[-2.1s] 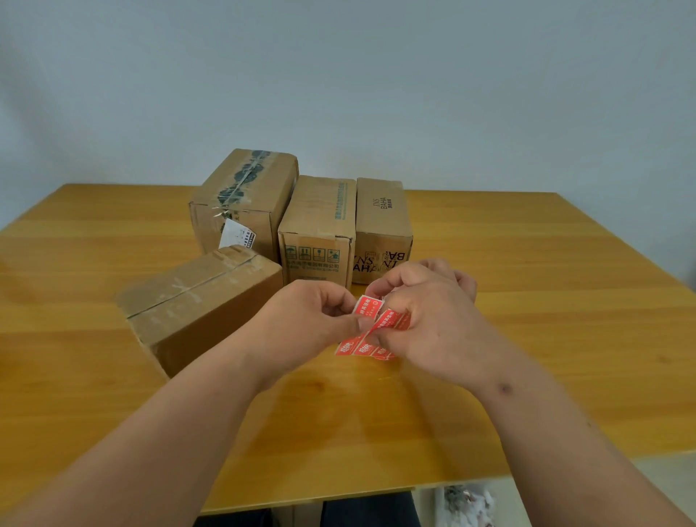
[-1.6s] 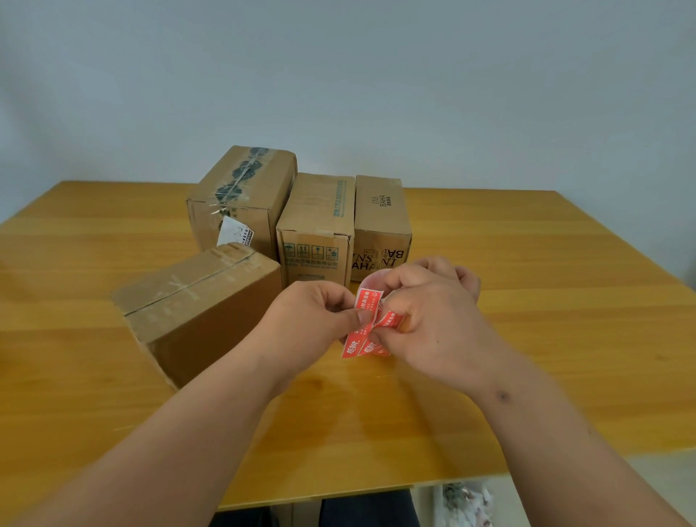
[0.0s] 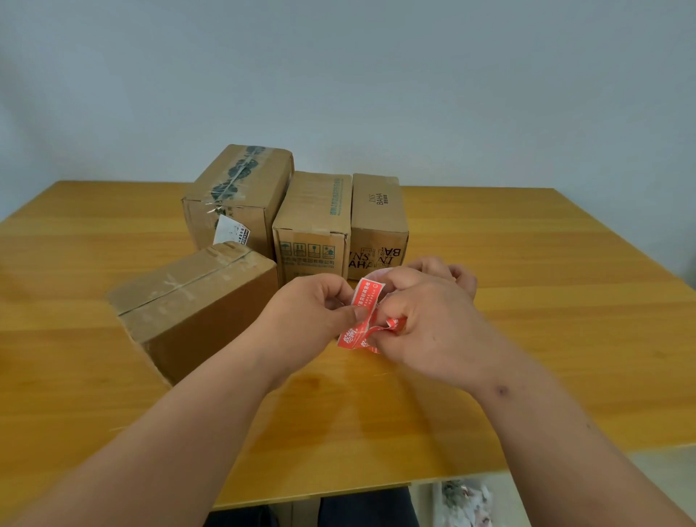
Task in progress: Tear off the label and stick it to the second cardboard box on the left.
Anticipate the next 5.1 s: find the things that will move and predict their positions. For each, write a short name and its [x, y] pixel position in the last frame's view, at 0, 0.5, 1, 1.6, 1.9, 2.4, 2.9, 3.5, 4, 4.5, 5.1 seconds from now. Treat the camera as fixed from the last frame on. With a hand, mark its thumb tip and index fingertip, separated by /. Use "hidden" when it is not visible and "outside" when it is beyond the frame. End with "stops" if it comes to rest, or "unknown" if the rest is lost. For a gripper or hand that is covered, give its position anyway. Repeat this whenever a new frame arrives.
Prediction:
roll of red labels: [387, 324] [387, 327] [386, 326] [384, 328] [381, 330] [383, 328] [363, 353] stops
red label sticker: [361, 312] [363, 312] [360, 310] [356, 308] [349, 301] [340, 294] [338, 290] [318, 275] [303, 281] [302, 284] [294, 284]
left hand: [367, 307]/[367, 313] [379, 331]/[375, 319] [365, 309]/[367, 308] [362, 313]/[362, 307] [353, 307]/[355, 300] [349, 303]/[346, 297] [348, 299]/[345, 291] [322, 286]/[313, 294] [309, 299]/[304, 302] [291, 299]/[293, 323] [274, 311]/[285, 319]
right hand: [360, 337]/[367, 329] [360, 337]/[371, 331] [351, 341]/[369, 331] [367, 339]/[380, 337] [367, 335]/[379, 335] [360, 337]/[371, 314] [357, 298]/[359, 313] [331, 290]/[330, 312] [299, 291]/[298, 308] [298, 303]/[300, 321] [302, 308]/[309, 323]

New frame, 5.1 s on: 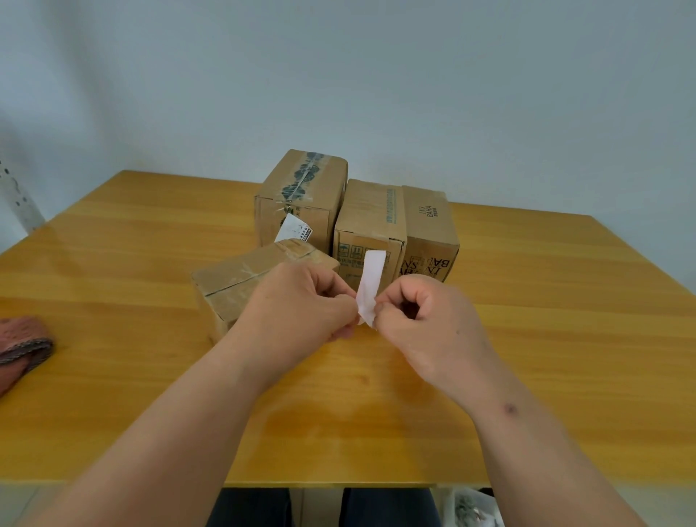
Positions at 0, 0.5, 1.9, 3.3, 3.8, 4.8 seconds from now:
red label sticker: [370, 283] [360, 303] [349, 279] [372, 280] [337, 272] [262, 258]
white backing paper strip: hidden [368, 313] [382, 308] [382, 308] [382, 308] hidden
left hand: [350, 305]/[361, 313] [343, 308]/[355, 308] [315, 274]/[313, 284] [360, 238]/[356, 230] [325, 261]/[332, 255] [246, 247]/[242, 201]
right hand: [374, 305]/[379, 320] [379, 301]/[381, 317] [363, 264]/[371, 290] [407, 286]/[411, 281] [350, 266]/[355, 252] [276, 235]/[277, 233]

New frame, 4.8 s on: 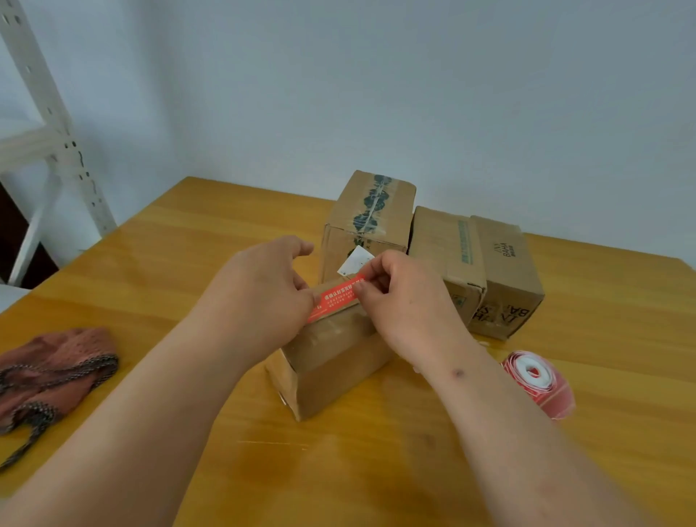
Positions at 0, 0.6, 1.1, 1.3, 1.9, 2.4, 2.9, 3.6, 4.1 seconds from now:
red label sticker: [335, 299] [340, 307] [342, 307] [342, 307] [340, 310] [340, 300] [340, 302] [346, 302] [349, 303]
left hand: [321, 288]/[318, 235] [318, 294]/[322, 273] [325, 301]/[325, 281] [324, 300]/[329, 292] [325, 303]/[331, 295] [317, 280]/[323, 257] [313, 285]/[314, 259] [335, 277]/[310, 255] [330, 292]/[315, 257]
right hand: [351, 275]/[352, 272] [355, 286]/[350, 272] [356, 286]/[350, 274] [356, 287]/[349, 273] [351, 287]/[357, 263] [356, 288]/[359, 274] [355, 287]/[358, 277] [364, 269]/[358, 265] [341, 290]/[360, 271]

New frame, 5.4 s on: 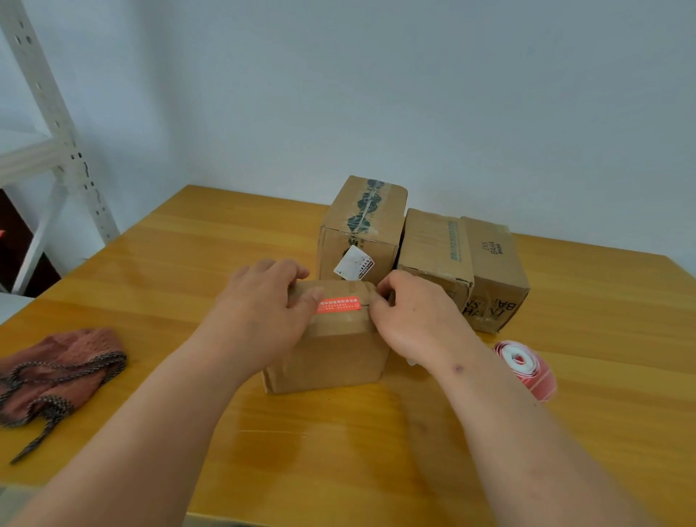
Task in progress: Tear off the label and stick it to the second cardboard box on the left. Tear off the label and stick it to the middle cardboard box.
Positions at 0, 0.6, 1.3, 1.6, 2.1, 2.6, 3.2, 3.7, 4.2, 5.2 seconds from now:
roll of red labels: [526, 368] [526, 368] [526, 368] [526, 368] [505, 389] [506, 390] [512, 381] [516, 379] stops
red label sticker: [338, 305] [281, 290] [259, 213] [265, 220] stops
small taped cardboard box: [327, 339] [282, 323] [264, 235] [267, 247] stops
left hand: [317, 284]/[310, 264] [299, 299]/[302, 271] [282, 262]/[295, 214] [370, 296]/[377, 269] [462, 366]/[471, 334] [482, 380]/[491, 383] [497, 389]/[496, 403] [511, 384]/[514, 410] [502, 377]/[506, 407] [506, 379]/[506, 407]
right hand: [373, 289]/[372, 292] [328, 311]/[318, 286] [355, 258]/[346, 250] [390, 265]/[384, 265] [500, 372]/[508, 363] [495, 388]/[509, 384] [511, 405]/[514, 403] [512, 399]/[515, 399] [510, 395]/[516, 400] [511, 397]/[524, 408]

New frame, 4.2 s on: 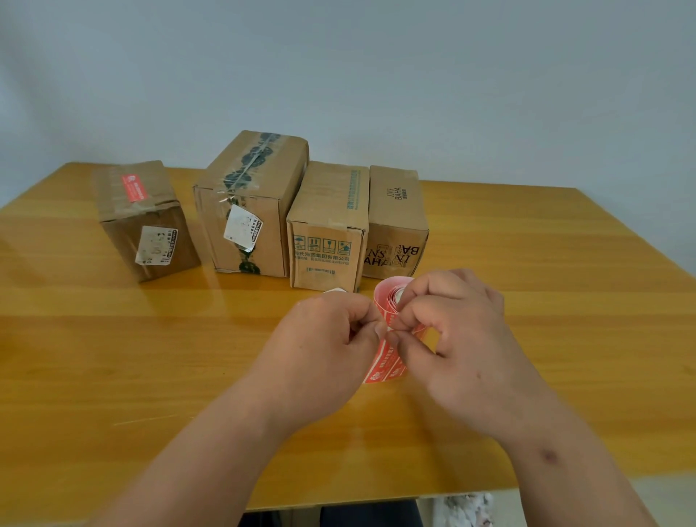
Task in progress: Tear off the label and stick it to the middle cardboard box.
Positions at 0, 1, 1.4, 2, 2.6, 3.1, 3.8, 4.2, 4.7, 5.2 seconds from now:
roll of red labels: [394, 318] [393, 316] [393, 318] [390, 317] [395, 319] [401, 322] [410, 325] stops
red label sticker: hidden hidden [369, 354] [367, 349] [368, 342] [370, 335] [377, 331] [372, 326] [372, 325] [373, 319]
left hand: [380, 320]/[382, 350] [383, 321]/[384, 350] [392, 307]/[399, 338] [391, 311]/[395, 335] [384, 303]/[397, 318] [396, 309]/[396, 327] [400, 310]/[394, 328] [386, 309]/[387, 321] [388, 317]/[387, 326] [391, 303]/[392, 313]
right hand: [388, 337]/[391, 340] [385, 338]/[395, 347] [389, 333]/[394, 341] [383, 342]/[397, 342] [384, 340]/[401, 330] [383, 343]/[399, 343] [371, 344]/[394, 345] [375, 341]/[405, 346] [383, 344]/[408, 350] [367, 345]/[393, 334]

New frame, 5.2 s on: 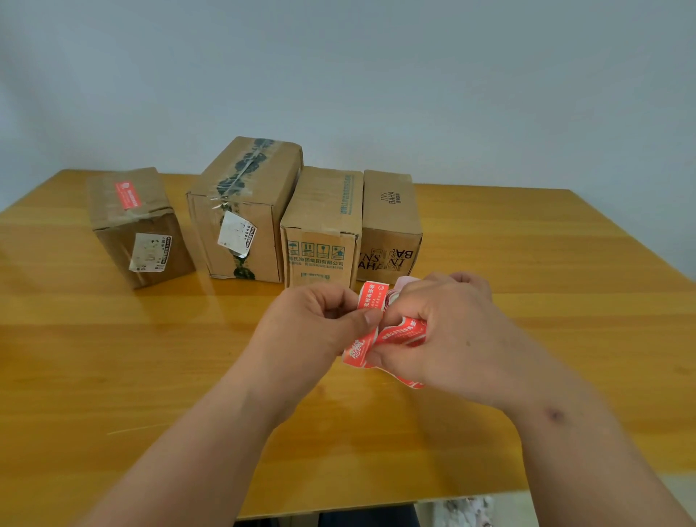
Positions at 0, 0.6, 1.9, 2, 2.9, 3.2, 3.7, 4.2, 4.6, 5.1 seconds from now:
roll of red labels: [405, 328] [403, 329] [403, 341] [399, 347] [380, 354] stops
red label sticker: [365, 324] [366, 318] [355, 307] [357, 311] [333, 327] [327, 328] [332, 326] [333, 326] [270, 286] [284, 270]
white backing paper strip: hidden hidden hidden hidden hidden hidden hidden [329, 307] [356, 297] [316, 333]
left hand: [383, 308]/[384, 318] [371, 319]/[374, 326] [369, 320]/[367, 313] [371, 323]/[369, 314] [344, 304]/[326, 297] [341, 306]/[336, 302] [348, 304]/[350, 306] [321, 298]/[328, 311] [261, 263]/[265, 268] [281, 276]/[288, 284]
right hand: [359, 350]/[386, 339] [362, 344]/[390, 350] [375, 306]/[397, 233] [377, 287]/[391, 242] [353, 306]/[360, 323] [347, 309]/[353, 326] [342, 305]/[346, 321] [346, 312]/[354, 324] [385, 296]/[385, 309] [349, 268]/[325, 254]

